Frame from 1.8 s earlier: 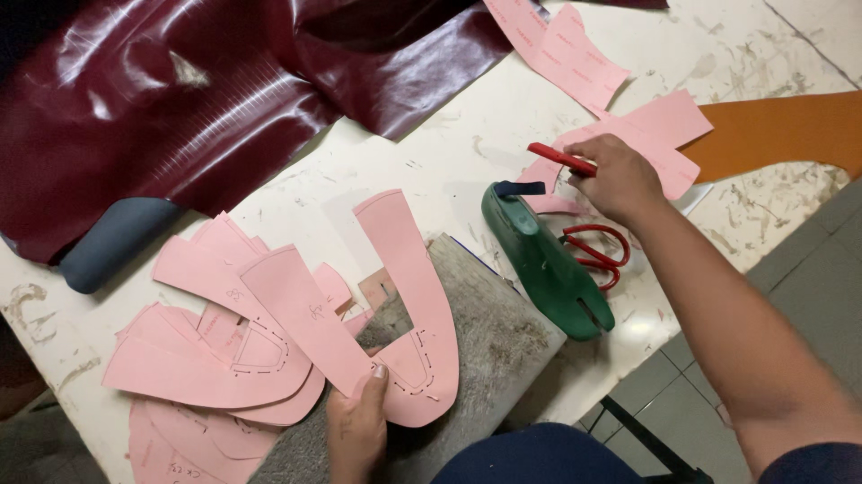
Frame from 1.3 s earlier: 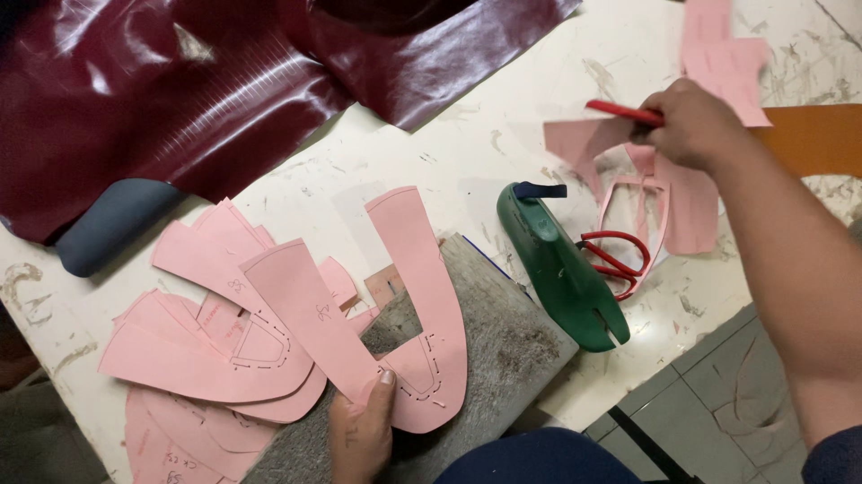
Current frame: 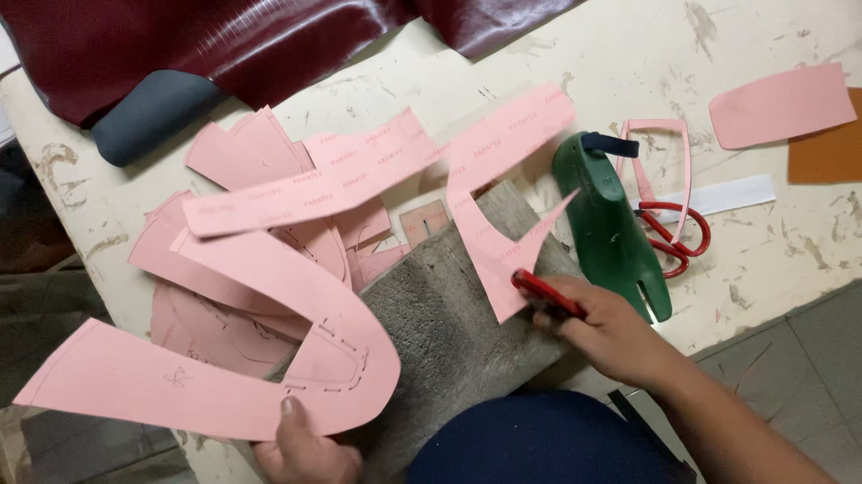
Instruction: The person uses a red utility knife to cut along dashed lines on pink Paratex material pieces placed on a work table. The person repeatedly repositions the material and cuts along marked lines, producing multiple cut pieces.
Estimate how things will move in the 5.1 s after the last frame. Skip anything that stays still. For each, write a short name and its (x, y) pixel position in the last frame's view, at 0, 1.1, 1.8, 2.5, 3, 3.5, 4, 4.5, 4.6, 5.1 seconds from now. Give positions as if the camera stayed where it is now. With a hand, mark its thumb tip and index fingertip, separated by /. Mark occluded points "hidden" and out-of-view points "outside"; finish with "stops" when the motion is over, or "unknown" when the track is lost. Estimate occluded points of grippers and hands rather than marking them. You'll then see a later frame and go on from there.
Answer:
red utility knife: (548, 294) (597, 271) (606, 286) (620, 292) (578, 229) (586, 283) (590, 289) (580, 297) (563, 304) (557, 310)
U-shaped pink pattern piece: (327, 360) (436, 248) (457, 259) (471, 247) (474, 245) (476, 241) stops
large jagged pink Paratex offcut: (438, 159) (432, 123) stops
left hand: (289, 391)/(283, 361) (394, 255)/(377, 250) (471, 328)/(457, 241) (492, 311)/(478, 235) (494, 303)/(459, 255) (496, 297)/(483, 249) (496, 301)/(485, 247) stops
right hand: (548, 322)/(525, 294) (583, 277)/(555, 280) (545, 255)/(545, 239) (551, 263)/(548, 244) (582, 204)/(519, 199) (530, 253)/(536, 223) (532, 261)/(532, 236) (527, 263)/(529, 239) (520, 264)/(521, 240) (517, 262)/(519, 240)

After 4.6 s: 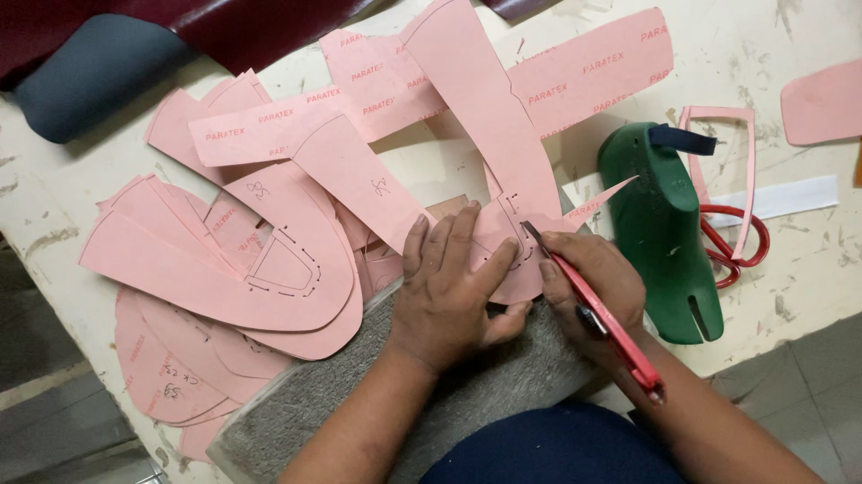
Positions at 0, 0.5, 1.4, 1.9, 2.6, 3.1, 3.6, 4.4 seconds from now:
red utility knife: (598, 312) (593, 320) (592, 322) (589, 325) (593, 326) (593, 328) (595, 332) (618, 315)

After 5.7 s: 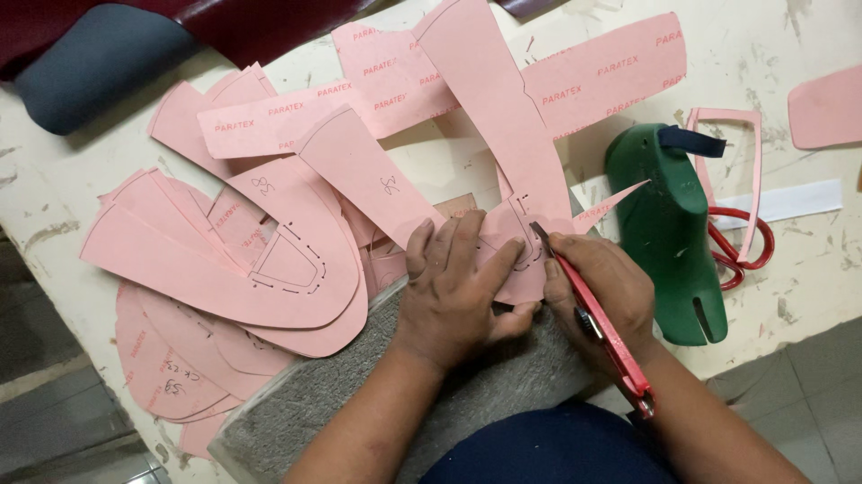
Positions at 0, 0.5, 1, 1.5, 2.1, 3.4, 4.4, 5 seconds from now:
red utility knife: (597, 320) (594, 324) (597, 329) (595, 333) (597, 336) (607, 327) (637, 295) (635, 285)
large jagged pink Paratex offcut: (469, 94) (469, 94) (469, 94) (469, 94) (469, 94) (469, 94) (474, 74) (473, 75)
left hand: (532, 299)/(513, 242) (537, 303)/(511, 241) (536, 302)/(509, 242) (539, 305)/(509, 242) (535, 304)/(511, 245) (530, 299)/(500, 247) (514, 291)/(495, 234) (520, 286)/(493, 234)
right hand: (552, 262)/(559, 239) (551, 268)/(559, 240) (553, 270)/(560, 243) (554, 270)/(561, 247) (555, 275)/(562, 250) (551, 277)/(555, 249) (569, 258)/(571, 227) (563, 250)/(564, 222)

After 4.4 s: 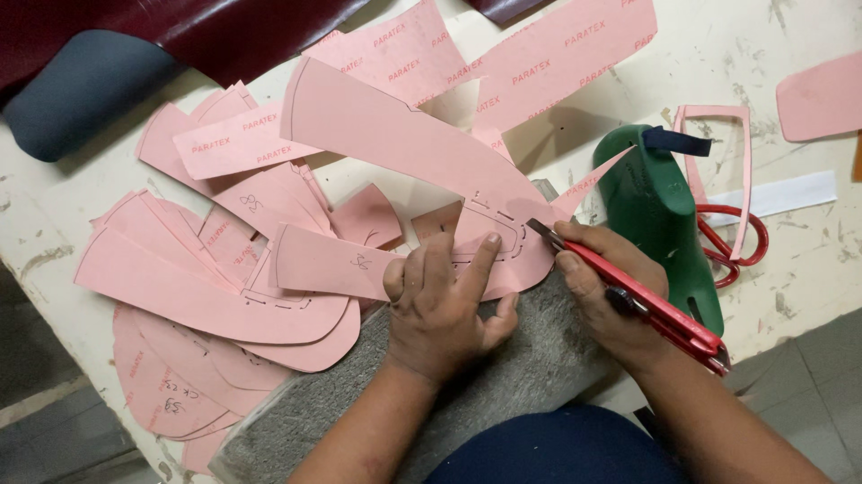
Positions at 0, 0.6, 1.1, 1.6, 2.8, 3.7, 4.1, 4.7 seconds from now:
red utility knife: (633, 294) (630, 285) (635, 276) (617, 299) (607, 308) (600, 317) (592, 325) (598, 317)
right hand: (563, 260)/(564, 228) (557, 252)/(557, 224) (559, 252)/(554, 225) (548, 261)/(544, 233) (547, 258)/(546, 234) (550, 265)/(553, 242) (548, 267)/(555, 243) (543, 266)/(554, 239)

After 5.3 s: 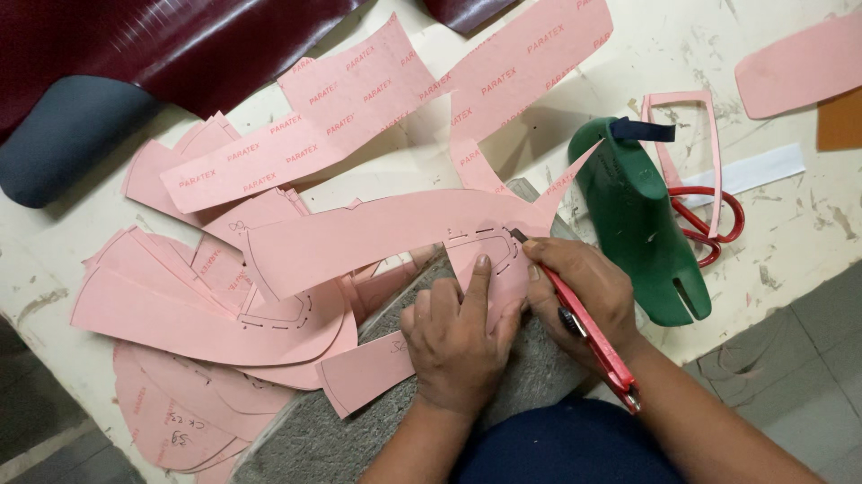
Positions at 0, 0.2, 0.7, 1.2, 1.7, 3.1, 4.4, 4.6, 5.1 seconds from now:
red utility knife: (582, 323) (582, 324) (622, 284) (628, 286) (622, 283) (606, 304) (599, 307) (593, 312) (592, 317)
right hand: (537, 272)/(536, 249) (535, 273)/(537, 249) (553, 260)/(548, 236) (557, 265)/(552, 237) (550, 261)/(545, 235) (543, 264)/(543, 243) (539, 264)/(542, 242) (541, 266)/(545, 244) (536, 270)/(547, 248)

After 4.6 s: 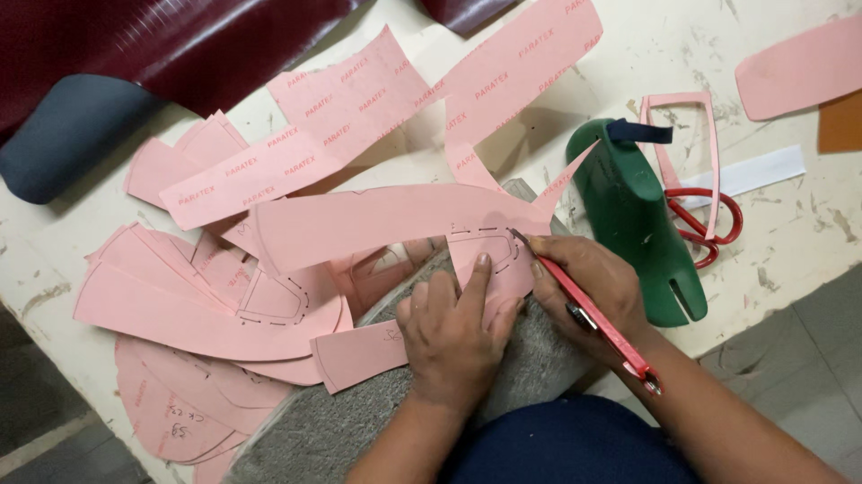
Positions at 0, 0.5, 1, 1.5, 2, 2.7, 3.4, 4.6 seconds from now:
red utility knife: (590, 312) (589, 317) (586, 322) (582, 328) (584, 331) (668, 329) (711, 303) (625, 223)
U-shaped pink pattern piece: (480, 251) (481, 252) (483, 255) (483, 255) (483, 255) (494, 264) (522, 275) (454, 258)
left hand: (515, 302)/(481, 257) (514, 304)/(482, 260) (521, 302)/(486, 261) (521, 303)/(485, 261) (521, 303)/(486, 261) (515, 306)/(494, 270) (530, 340)/(494, 308) (506, 322)/(460, 256)
right hand: (539, 266)/(543, 244) (534, 270)/(546, 248) (539, 272)/(544, 249) (537, 275)/(546, 253) (539, 277)/(547, 257) (601, 280)/(606, 245) (606, 297)/(592, 265) (572, 243)/(560, 227)

